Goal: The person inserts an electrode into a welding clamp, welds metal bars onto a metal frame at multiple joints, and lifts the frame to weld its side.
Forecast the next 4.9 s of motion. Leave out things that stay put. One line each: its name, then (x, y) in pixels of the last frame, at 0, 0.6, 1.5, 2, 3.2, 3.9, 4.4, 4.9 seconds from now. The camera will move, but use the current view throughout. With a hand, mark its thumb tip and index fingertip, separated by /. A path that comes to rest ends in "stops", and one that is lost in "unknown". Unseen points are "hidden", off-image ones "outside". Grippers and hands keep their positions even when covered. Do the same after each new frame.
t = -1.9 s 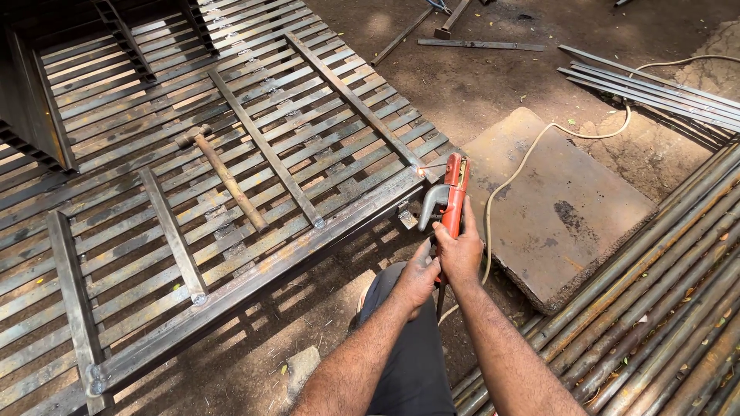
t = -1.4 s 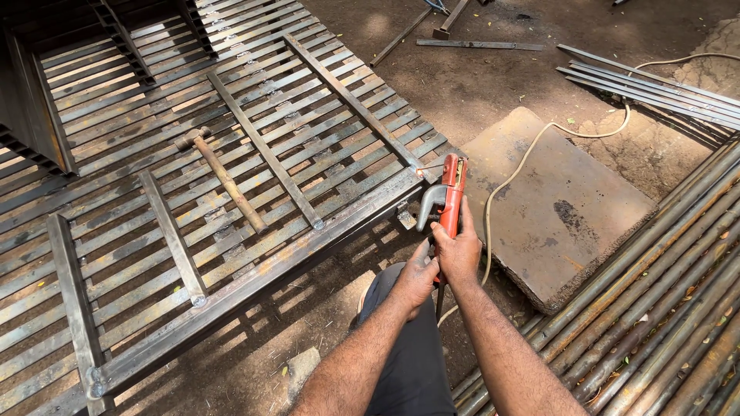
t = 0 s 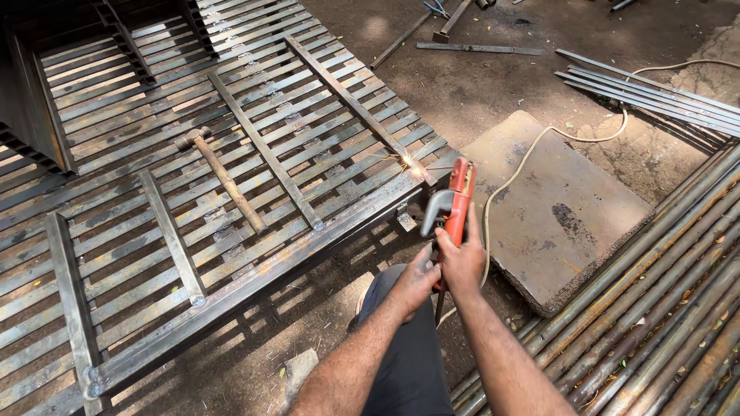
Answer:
red welding clamp with electrode: (457, 206) (453, 207) (453, 206) (453, 206) (456, 206) (448, 205) (448, 205) (477, 221)
left hand: (445, 262)/(442, 238) (448, 264)/(441, 241) (445, 264)/(439, 241) (446, 263)/(438, 241) (447, 264)/(441, 241) (444, 261)/(437, 238) (445, 261)/(440, 239) (456, 275)/(451, 244)
right hand: (438, 230)/(474, 201) (437, 234)/(471, 202) (438, 232)/(471, 202) (437, 233)/(470, 203) (438, 232)/(474, 203) (432, 230)/(466, 199) (433, 231)/(466, 199) (458, 238)/(480, 219)

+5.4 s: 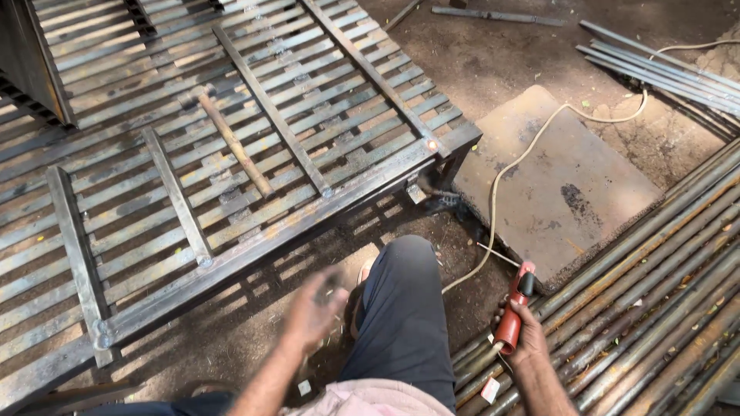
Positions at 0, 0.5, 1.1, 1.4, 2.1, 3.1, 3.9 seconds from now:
red welding clamp with electrode: (516, 307) (517, 316) (529, 279) (482, 227) (443, 138) (451, 134) (443, 141)
steel tube frame with four crossbars: (272, 233) (262, 253) (248, 239) (235, 197) (217, 177) (207, 191) (209, 188)
left hand: (344, 299)/(339, 274) (304, 260)/(284, 229) (277, 230)/(272, 205) (252, 207)/(238, 182) (233, 197)/(214, 174) (232, 202)/(213, 172) (229, 196)/(213, 165)
right hand: (511, 302)/(506, 302) (516, 311)/(508, 304) (524, 285)/(517, 283) (473, 256)/(500, 229) (442, 166)/(463, 144) (450, 165)/(468, 146) (441, 173)/(465, 146)

